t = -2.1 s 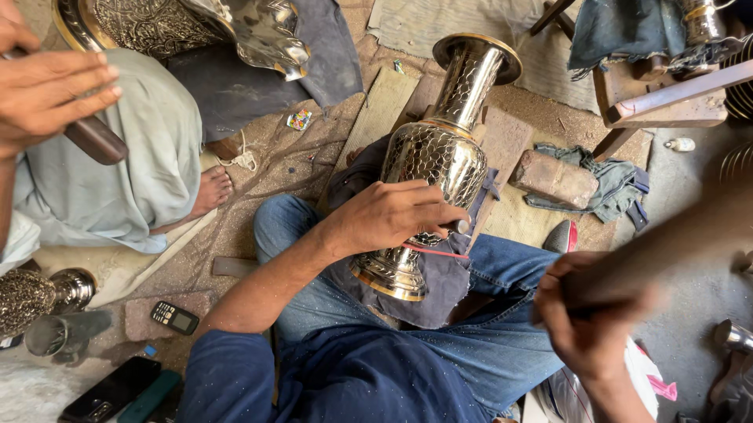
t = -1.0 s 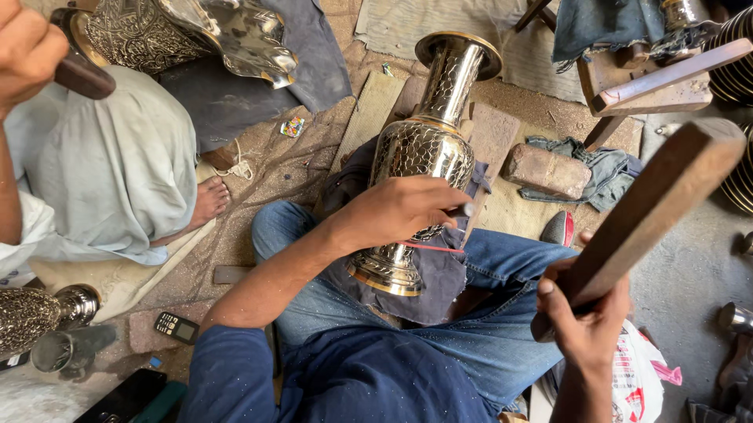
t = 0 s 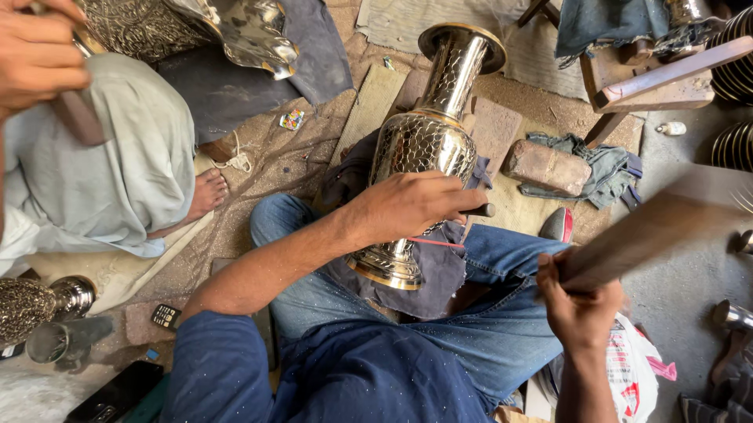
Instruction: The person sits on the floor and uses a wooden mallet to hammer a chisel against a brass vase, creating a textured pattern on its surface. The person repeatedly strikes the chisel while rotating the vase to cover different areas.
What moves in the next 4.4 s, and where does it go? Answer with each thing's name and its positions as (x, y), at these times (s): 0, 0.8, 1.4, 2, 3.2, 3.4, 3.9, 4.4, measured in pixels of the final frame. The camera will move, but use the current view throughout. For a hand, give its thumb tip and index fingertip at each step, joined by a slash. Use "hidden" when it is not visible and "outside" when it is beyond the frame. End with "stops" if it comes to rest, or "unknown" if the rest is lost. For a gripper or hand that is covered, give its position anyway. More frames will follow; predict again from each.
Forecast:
flat wooden mallet stick: (647, 233) (635, 242) (572, 253) (541, 261) (520, 225) (602, 226) (624, 203) (643, 239)
small metal chisel: (476, 209) (480, 209) (483, 215) (485, 214) (479, 215) (467, 192) stops
left hand: (456, 222)/(479, 197) (459, 221)/(484, 199) (460, 224)/(488, 203) (458, 211)/(493, 201) (456, 227)/(486, 209) (456, 208)/(475, 178) (458, 216)/(479, 186) (456, 213)/(474, 184)
right hand: (537, 264)/(554, 261) (536, 274)/(550, 270) (536, 289)/(555, 289) (534, 305)/(551, 308) (515, 265)/(532, 264) (542, 259)/(562, 257) (525, 237)/(561, 214) (550, 242)/(562, 232)

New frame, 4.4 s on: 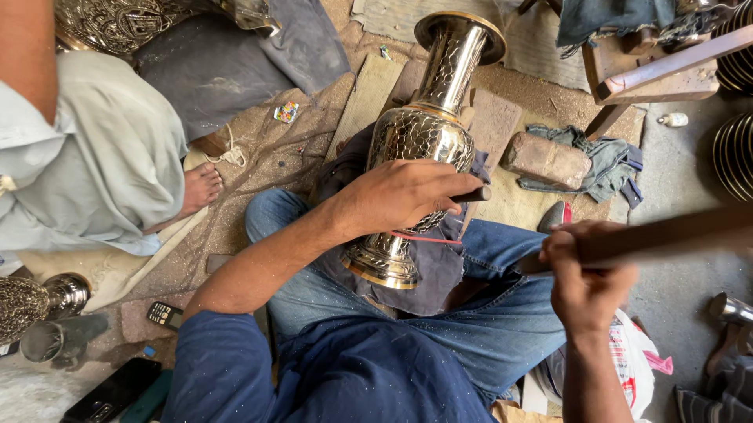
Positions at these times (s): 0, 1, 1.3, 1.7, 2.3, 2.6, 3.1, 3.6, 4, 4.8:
flat wooden mallet stick: (653, 241) (544, 231) (566, 237) (559, 253) (555, 210) (541, 251) (563, 229) (535, 231) (540, 261) (636, 224)
small metal chisel: (473, 194) (467, 202) (474, 203) (474, 207) (449, 198) (441, 197) (428, 195) hidden hidden (442, 195)
left hand: (457, 212)/(477, 183) (458, 210)/(481, 193) (448, 212)/(484, 189) (453, 224)/(480, 197) (442, 214)/(454, 185) (438, 208)/(447, 194) (432, 204)/(435, 187) (432, 209)/(432, 190) (421, 208)/(433, 190) (439, 213)/(449, 187)
right hand: (555, 242)/(568, 232) (552, 260)/(571, 254) (548, 264)/(573, 256) (546, 283)/(572, 278) (563, 269)/(596, 241) (561, 279)/(590, 248) (596, 265)/(609, 225) (557, 270)/(586, 224) (576, 286)/(588, 259) (539, 271)/(566, 233)

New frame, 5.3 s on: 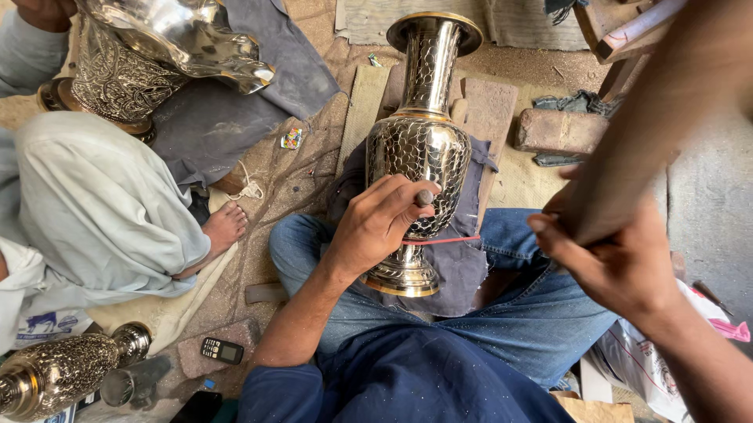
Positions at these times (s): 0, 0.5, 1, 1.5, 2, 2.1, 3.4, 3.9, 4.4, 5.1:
flat wooden mallet stick: (653, 123) (505, 181) (533, 157) (519, 197) (518, 190) (565, 142) (623, 231) (526, 163) (493, 157) (528, 168)
small metal chisel: (424, 199) (427, 206) (428, 200) (429, 200) (430, 199) (432, 198) (386, 179) (402, 182) (405, 187) (409, 191)
left hand: (428, 211)/(432, 188) (425, 219)/(430, 205) (426, 215)/(429, 194) (419, 211)/(425, 200) (425, 211)/(431, 189) (425, 215)/(434, 188) (401, 192)/(396, 172) (412, 197)/(405, 173) (412, 197)/(411, 176) (417, 202)/(420, 175)
right hand: (540, 228)/(566, 188) (548, 235)/(554, 188) (544, 217)/(574, 163) (551, 228)/(570, 176) (554, 218)/(569, 167) (558, 223)/(559, 176) (533, 252)/(545, 233) (574, 190)/(572, 135) (540, 175)/(528, 126) (567, 197)/(581, 144)

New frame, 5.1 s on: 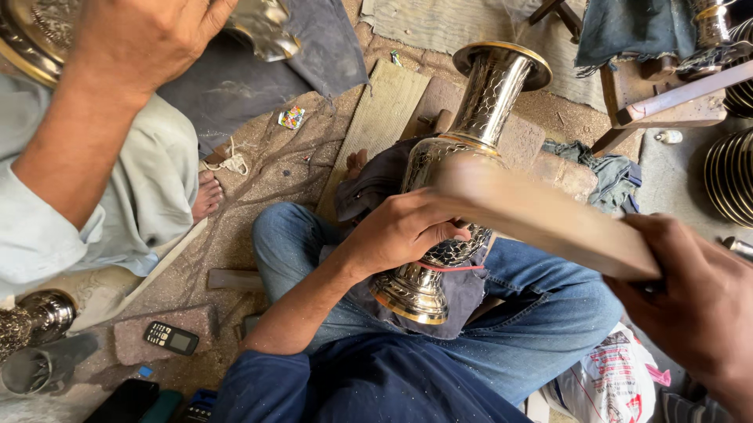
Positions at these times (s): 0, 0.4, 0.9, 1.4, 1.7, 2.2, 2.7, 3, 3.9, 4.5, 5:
flat wooden mallet stick: (571, 229) (563, 227) (564, 219) (704, 268) (709, 287) (656, 259) (644, 286) (692, 286) (635, 167) (568, 209) (612, 233)
small metal chisel: (459, 223) (468, 220) (473, 219) (485, 223) (485, 225) (489, 227) (493, 232) (496, 230) (473, 206) stops
left hand: (466, 237)/(473, 211) (467, 239)/(480, 210) (468, 238)/(482, 207) (473, 248)/(495, 210) (471, 251)/(498, 211) (472, 252)/(503, 216) (475, 250)/(506, 217) (476, 251)/(508, 220) (464, 225)/(474, 192) (462, 227)/(470, 196) (462, 233)/(472, 199)
right hand: (601, 265)/(631, 224) (596, 263)/(618, 225) (608, 256)/(626, 226) (635, 262)/(657, 259) (625, 278)/(655, 269) (630, 317)/(659, 290) (659, 327)/(695, 297) (644, 311)/(672, 307) (594, 240)/(606, 209) (613, 246)/(637, 221) (646, 300)/(674, 268)

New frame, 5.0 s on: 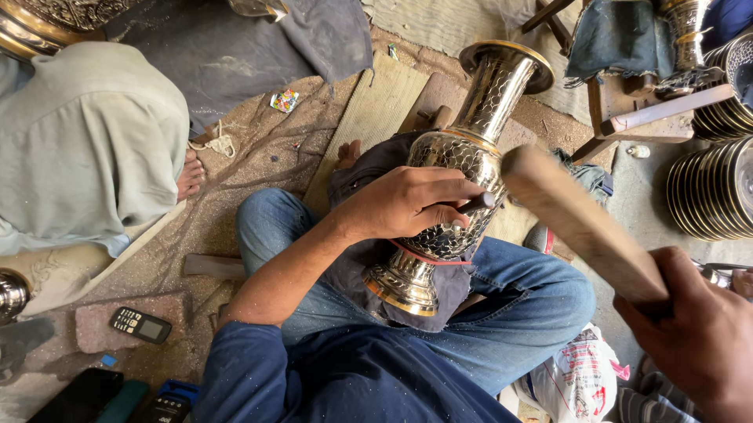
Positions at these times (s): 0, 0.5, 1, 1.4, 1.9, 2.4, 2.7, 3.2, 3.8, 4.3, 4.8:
flat wooden mallet stick: (594, 235) (708, 205) (595, 177) (522, 238) (534, 248) (551, 259) (550, 258) (554, 271) (574, 247) (528, 254) (697, 246)
small metal chisel: (475, 203) (474, 202) (439, 224) hidden hidden hidden hidden hidden (447, 236) (450, 232) (452, 228)
left hand: (467, 228)/(478, 196) (466, 223)/(478, 191) (455, 234)/(448, 222) (451, 226)/(451, 211) (445, 232)/(446, 216) (451, 233)/(449, 220) (449, 235)/(452, 218) (454, 239)/(465, 218) (454, 244)/(465, 226) (445, 234)/(454, 218) (455, 245)/(469, 223)
right hand: (621, 297)/(647, 269) (614, 281)/(655, 261) (612, 270)/(651, 224) (574, 270)/(550, 207) (597, 281)/(583, 235) (586, 278)/(591, 239) (581, 287)/(584, 234) (599, 325)/(602, 269) (617, 307)/(623, 264) (564, 289)/(587, 255) (570, 269)/(604, 241)

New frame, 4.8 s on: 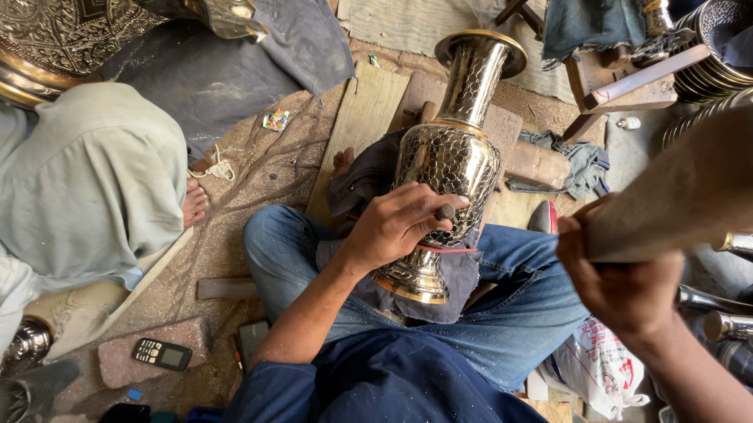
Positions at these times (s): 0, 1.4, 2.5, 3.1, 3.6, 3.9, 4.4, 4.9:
flat wooden mallet stick: (676, 194) (569, 264) (559, 268) (584, 265) (666, 187) (536, 254) (535, 260) (550, 260)
small metal chisel: (442, 213) hidden hidden (440, 219) (428, 228) hidden hidden hidden
left hand: (448, 229)/(457, 206) (441, 234)/(447, 211) (450, 233)/(467, 214) (450, 228)/(459, 216) (439, 233)/(445, 218) (435, 233)/(443, 213) (434, 241)/(440, 224) (437, 236)/(450, 216)
right hand: (561, 236)/(588, 203) (613, 297)/(624, 269) (583, 307)/(607, 278) (604, 313)/(630, 291) (554, 265)/(590, 228) (543, 265)/(552, 243) (554, 282)/(576, 267) (563, 266)/(578, 251)

